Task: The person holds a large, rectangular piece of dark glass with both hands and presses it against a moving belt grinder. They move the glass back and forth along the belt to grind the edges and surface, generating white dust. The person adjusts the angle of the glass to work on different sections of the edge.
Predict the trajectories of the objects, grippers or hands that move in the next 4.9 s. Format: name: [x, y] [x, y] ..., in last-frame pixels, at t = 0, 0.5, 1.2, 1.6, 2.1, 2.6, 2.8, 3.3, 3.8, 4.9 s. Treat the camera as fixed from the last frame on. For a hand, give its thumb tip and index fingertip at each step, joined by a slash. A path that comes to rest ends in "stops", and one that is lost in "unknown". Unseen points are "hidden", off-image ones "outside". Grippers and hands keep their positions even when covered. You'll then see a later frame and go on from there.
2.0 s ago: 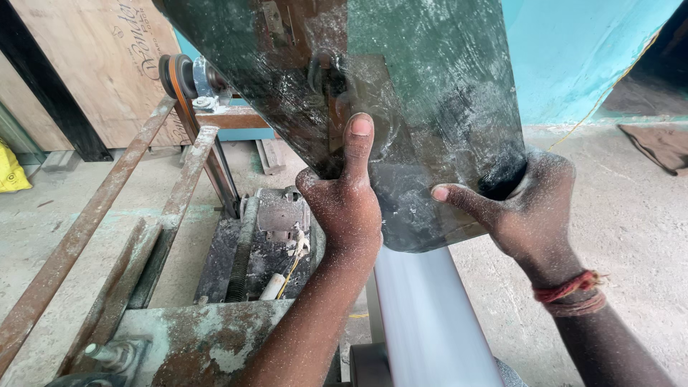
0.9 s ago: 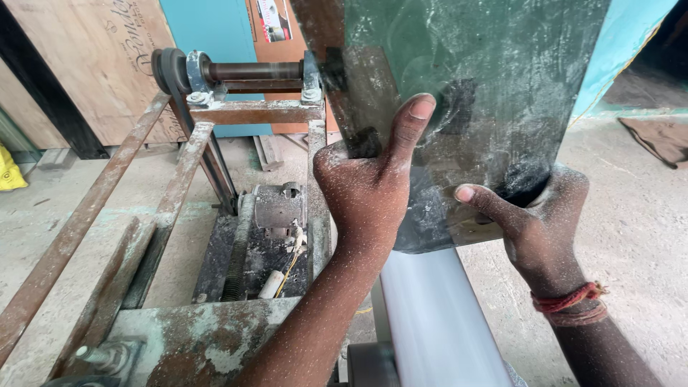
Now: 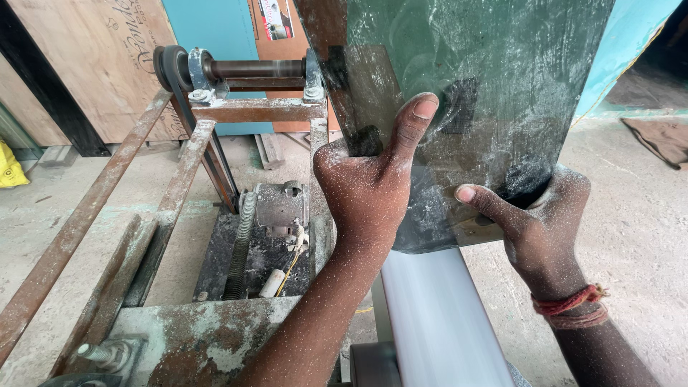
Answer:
dark tinted glass sheet: [454, 91] [457, 91] [458, 92] [462, 93] [470, 93] [471, 93] [472, 92] [460, 91] [458, 91] [392, 87]
left hand: [429, 111]/[414, 108] [430, 111]/[411, 100] [431, 109]/[416, 102] [432, 108]/[420, 98] [436, 115]/[429, 106] [437, 111]/[429, 104] [435, 113]/[420, 112] [432, 111]/[417, 102] [432, 108]/[415, 105] [377, 114]/[348, 108]

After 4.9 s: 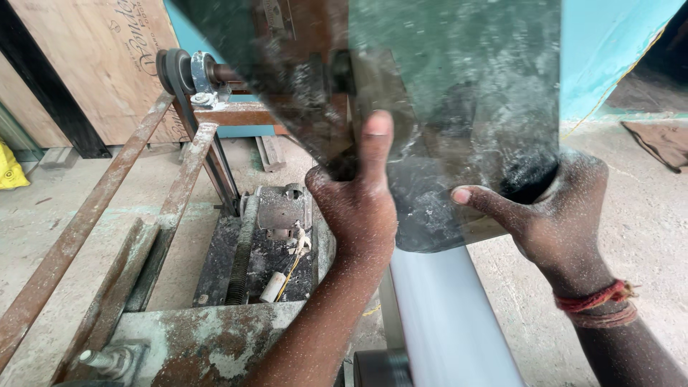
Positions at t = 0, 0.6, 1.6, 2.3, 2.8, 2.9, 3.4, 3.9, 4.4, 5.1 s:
dark tinted glass sheet: [398, 88] [298, 106] [279, 103] [276, 106] [278, 105] [278, 105] [276, 104] [280, 104] [285, 102] [289, 96]
left hand: [384, 115]/[353, 109] [297, 161]/[304, 161] [298, 175]/[312, 164] [298, 176]/[302, 168] [302, 170]/[301, 177] [302, 172]/[296, 170] [298, 170]/[304, 174] [297, 167]/[310, 165] [299, 168]/[297, 172] [304, 165]/[298, 175]
right hand: [465, 191]/[495, 193] [418, 200]/[460, 146] [423, 202]/[457, 150] [422, 202]/[452, 152] [420, 200]/[468, 160] [421, 199]/[467, 162] [418, 198]/[457, 160] [415, 198]/[463, 161] [414, 198]/[453, 153] [418, 199]/[445, 151]

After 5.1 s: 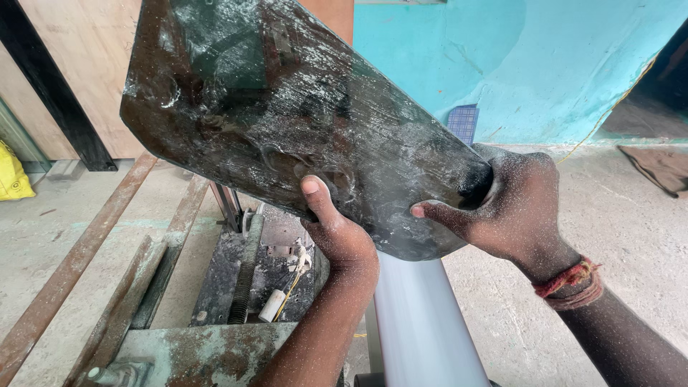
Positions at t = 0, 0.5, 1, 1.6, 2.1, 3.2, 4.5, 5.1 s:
dark tinted glass sheet: [298, 118] [294, 120] [292, 117] [275, 125] [276, 125] [283, 122] [340, 110] [418, 117]
left hand: [309, 182]/[303, 191] [309, 182]/[301, 192] [307, 180]/[298, 193] [291, 188]/[301, 190] [294, 185]/[301, 196] [295, 182]/[301, 189] [332, 154]/[320, 169] [395, 136]/[376, 141]
right hand: [415, 215]/[440, 171] [417, 214]/[445, 175] [413, 213]/[439, 167] [402, 215]/[439, 181] [403, 213]/[443, 187] [402, 212]/[451, 191] [425, 204]/[454, 177] [452, 201]/[472, 201]

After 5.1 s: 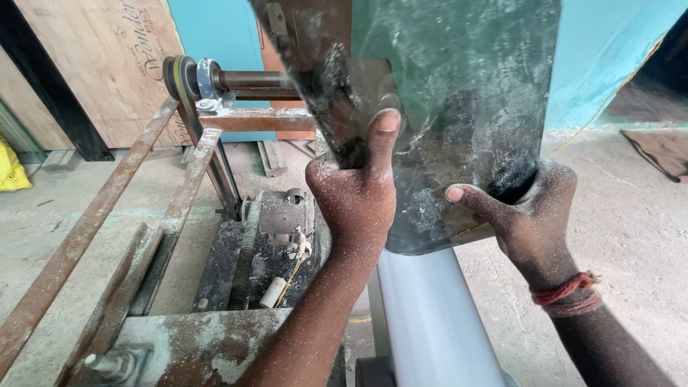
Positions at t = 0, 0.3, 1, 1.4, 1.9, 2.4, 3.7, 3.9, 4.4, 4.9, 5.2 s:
dark tinted glass sheet: [417, 99] [469, 102] [499, 103] [429, 89] [351, 93] [294, 106] [272, 120] [267, 125] [270, 123] [272, 128] [273, 135]
left hand: [392, 118]/[373, 125] [434, 112]/[402, 115] [453, 119]/[424, 151] [382, 119]/[376, 129] [332, 152]/[313, 138] [299, 164]/[307, 161] [288, 181]/[303, 176] [285, 182]/[305, 183] [286, 183]/[304, 172] [290, 185]/[305, 187] [289, 187]/[301, 189]
right hand: [452, 187]/[473, 186] [463, 193]/[473, 188] [467, 202]/[467, 192] [454, 190]/[481, 193] [432, 200]/[465, 173] [414, 203]/[456, 154] [405, 204]/[455, 171] [403, 205]/[456, 177] [407, 206]/[456, 170] [408, 208]/[461, 180] [404, 206]/[460, 180]

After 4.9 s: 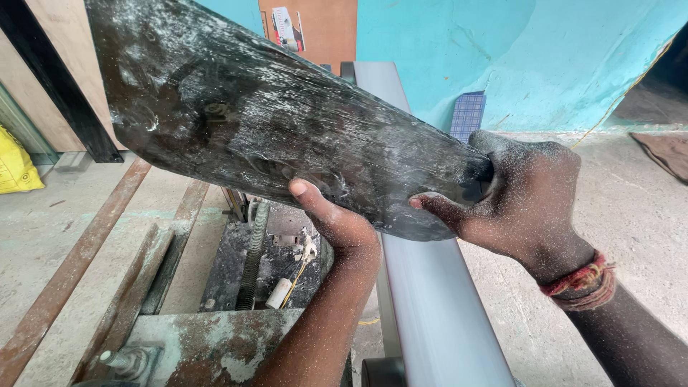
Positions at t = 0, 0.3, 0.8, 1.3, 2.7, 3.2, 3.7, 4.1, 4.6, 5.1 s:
dark tinted glass sheet: [283, 128] [283, 134] [282, 139] [281, 151] [375, 90] [417, 94] [484, 100] [504, 99] [451, 97] [368, 97]
left hand: [300, 184]/[313, 187] [299, 186]/[309, 189] [295, 187]/[309, 189] [293, 193]/[312, 197] [347, 142]/[340, 161] [374, 126]/[371, 137] [421, 119]/[408, 162] [425, 125]/[413, 158] [378, 143]/[382, 167] [340, 166]/[315, 151]
right hand: [417, 207]/[470, 180] [413, 205]/[469, 179] [412, 206]/[463, 176] [407, 211]/[456, 184] [448, 195]/[480, 172] [453, 195]/[480, 188] [463, 211]/[458, 201] [482, 215]/[463, 204] [458, 204]/[487, 206] [445, 216]/[490, 177]

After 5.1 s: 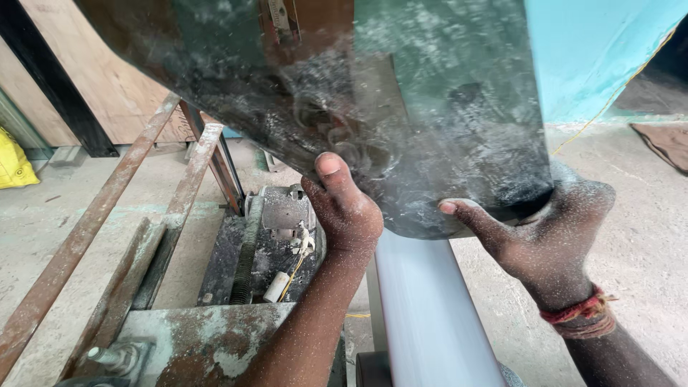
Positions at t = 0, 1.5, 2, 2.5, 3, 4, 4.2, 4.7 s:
dark tinted glass sheet: [360, 91] [258, 127] [389, 91] [479, 99] [492, 102] [259, 122] [259, 135] [248, 162]
left hand: [330, 165]/[306, 148] [275, 179]/[293, 177] [331, 130]/[341, 144] [406, 109]/[398, 122] [402, 117]/[404, 153] [278, 180]/[290, 188] [280, 185]/[293, 206] [274, 197]/[290, 216]
right hand: [441, 215]/[488, 174] [401, 212]/[451, 166] [438, 192]/[469, 193] [479, 215]/[467, 197] [486, 207]/[468, 197] [404, 197]/[461, 166] [403, 201]/[459, 166] [378, 209]/[425, 168]

